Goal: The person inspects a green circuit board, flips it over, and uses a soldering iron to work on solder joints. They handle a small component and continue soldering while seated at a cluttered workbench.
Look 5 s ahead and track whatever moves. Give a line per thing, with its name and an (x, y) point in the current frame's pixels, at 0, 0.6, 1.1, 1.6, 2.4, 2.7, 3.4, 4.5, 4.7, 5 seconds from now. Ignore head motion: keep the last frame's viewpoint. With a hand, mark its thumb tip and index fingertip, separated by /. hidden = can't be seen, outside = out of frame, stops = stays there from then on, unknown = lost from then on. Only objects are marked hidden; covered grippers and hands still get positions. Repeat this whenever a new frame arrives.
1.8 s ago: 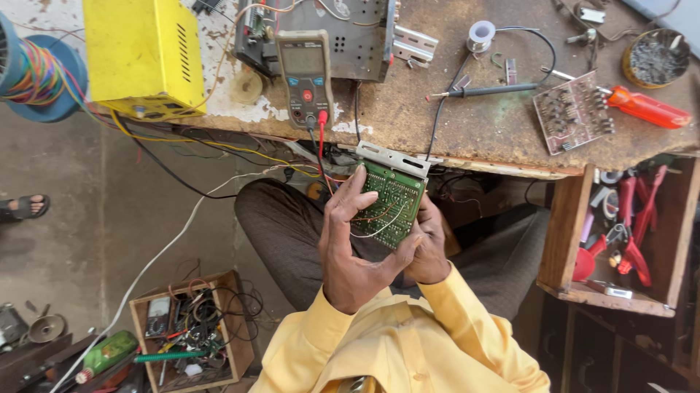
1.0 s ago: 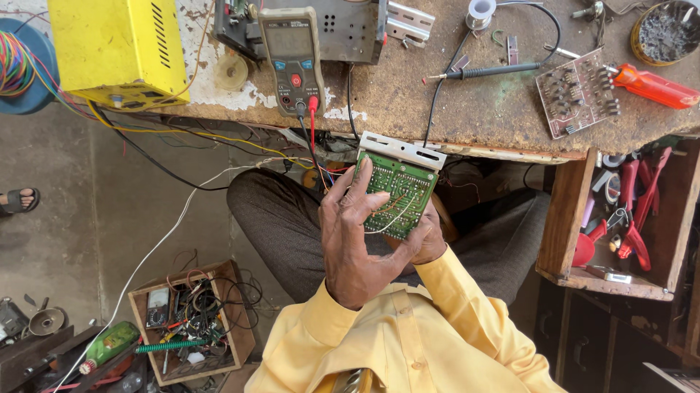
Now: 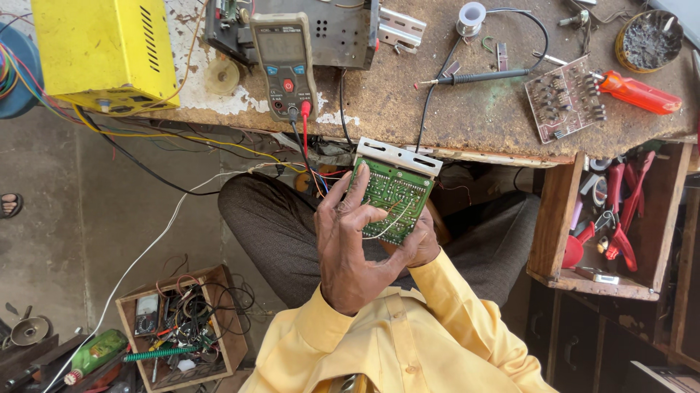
green circuit board with metal heat sink: (392, 196) (392, 197) (391, 198) (355, 188) (353, 189) (350, 189) (351, 196) (387, 201) stops
left hand: (417, 230)/(377, 209) (417, 231)/(376, 212) (415, 229)/(374, 212) (346, 230)/(341, 183) (333, 212)/(334, 188) (335, 219)/(333, 189) (343, 228)/(338, 193) (424, 239)/(390, 197) stops
right hand: (402, 200)/(380, 178) (406, 203)/(380, 179) (404, 203)/(380, 181) (364, 210)/(367, 200) (357, 204)/(362, 189) (358, 204)/(361, 191) (361, 204)/(363, 192) (401, 199)/(376, 181) (408, 196)/(382, 180) (405, 201)/(383, 183)

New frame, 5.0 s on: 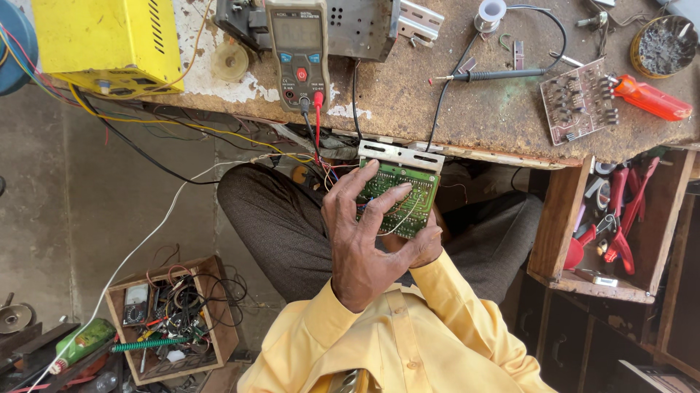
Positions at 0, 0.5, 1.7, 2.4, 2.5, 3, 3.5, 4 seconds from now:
right hand: (412, 195)/(390, 176) (414, 196)/(393, 179) (405, 199)/(392, 175) (377, 215)/(384, 180) (380, 215)/(386, 180) (388, 209)/(387, 180) (386, 209)/(382, 179) (398, 201)/(388, 176)

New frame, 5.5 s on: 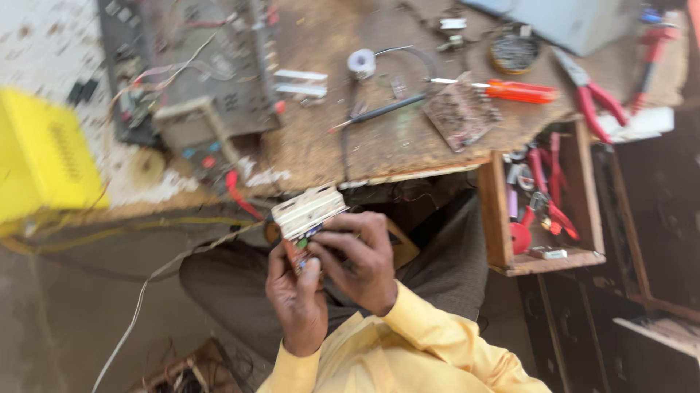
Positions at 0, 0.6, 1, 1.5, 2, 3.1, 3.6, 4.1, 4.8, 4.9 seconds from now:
green circuit board with metal heat sink: (311, 227) (331, 185) (332, 193) (333, 191) (332, 192) (332, 185) (322, 181) (326, 173) stops
left hand: (314, 262)/(300, 236) (323, 214)/(318, 194) (327, 211)/(317, 193) (323, 207)/(311, 194) (319, 207)/(307, 192) (317, 202)/(306, 189) (311, 182)/(297, 156) (308, 173)/(296, 167) stops
right hand: (315, 246)/(319, 235) (333, 202)/(340, 189) (345, 209)/(336, 192) (342, 214)/(335, 198) (340, 218)/(335, 201) (346, 214)/(346, 190) (533, 235)/(551, 218) (547, 214)/(562, 200) (470, 104)/(462, 87) (468, 96)/(457, 82)

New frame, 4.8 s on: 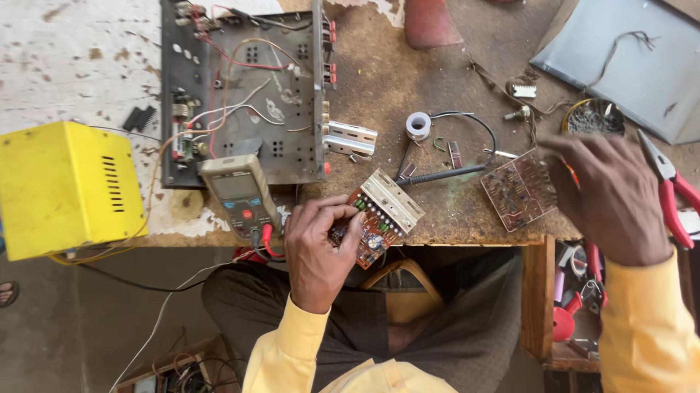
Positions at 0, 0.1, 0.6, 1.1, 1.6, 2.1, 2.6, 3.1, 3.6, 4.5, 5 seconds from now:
green circuit board with metal heat sink: (377, 218) (379, 214) (381, 210) (383, 209) (383, 206) (382, 212) (381, 212) (377, 211) (379, 213) (378, 242) (364, 292)
left hand: (359, 216)/(351, 211) (359, 215)/(350, 210) (364, 211)/(355, 203) (366, 212)/(361, 200) (366, 206)/(360, 196) (366, 209)/(358, 199) (365, 211)/(359, 198) (356, 209)/(355, 188) (371, 204)/(359, 185) (349, 270)/(332, 253) (373, 346)/(339, 312)
right hand: (555, 171)/(550, 149) (552, 157)/(542, 138) (570, 167)/(572, 143) (396, 237)/(410, 200) (395, 233)/(406, 199) (396, 236)/(408, 202) (396, 237)/(407, 202) (394, 232)/(417, 187) (396, 219)/(411, 191) (403, 247)/(433, 218) (387, 298)/(425, 293)

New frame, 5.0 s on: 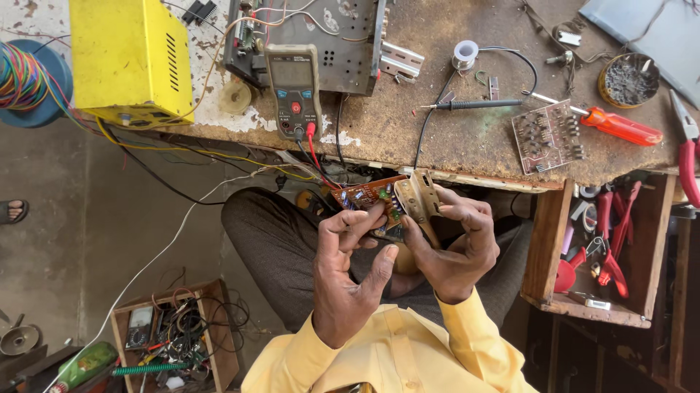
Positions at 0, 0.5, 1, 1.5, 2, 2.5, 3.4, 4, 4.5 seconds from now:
green circuit board with metal heat sink: (388, 204) (365, 209) (354, 225) (355, 229) (360, 229) (362, 231) (363, 230) (366, 232) (371, 227)
left hand: (392, 251)/(364, 217) (355, 256)/(335, 225) (337, 255)/(322, 235) (342, 257)/(326, 240) (349, 257)/(330, 240) (350, 257)/(336, 239) (350, 255)/(342, 231) (362, 262)/(350, 235) (369, 260)/(353, 234)
right hand: (406, 218)/(447, 208) (378, 252)/(395, 255) (365, 279)/(371, 279) (369, 266)/(379, 265) (368, 255)/(373, 256) (369, 250)/(374, 244) (375, 243)/(385, 230) (377, 244)/(398, 229) (381, 239)/(407, 226)

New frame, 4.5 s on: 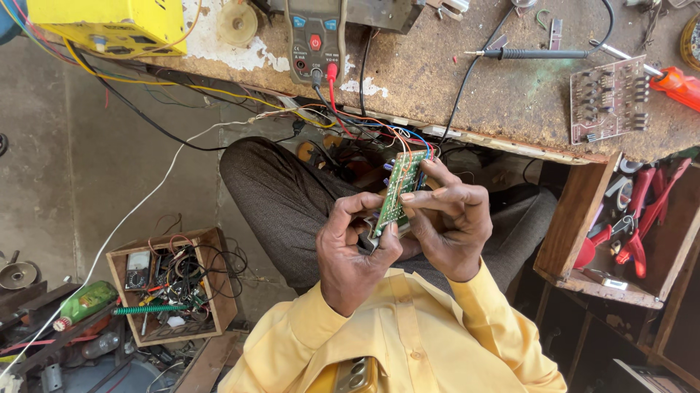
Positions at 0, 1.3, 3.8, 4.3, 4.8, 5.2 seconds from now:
green circuit board with metal heat sink: (399, 193) (436, 117) (424, 118) (432, 120) stops
red and black soldering iron: hidden hidden hidden (649, 183) (624, 160) (691, 109)
left hand: (395, 230)/(378, 200) (431, 156)/(415, 124) (407, 141)/(396, 114) (418, 143)/(407, 114) stops
right hand: (407, 207)/(441, 194) (438, 136)/(484, 121) unknown

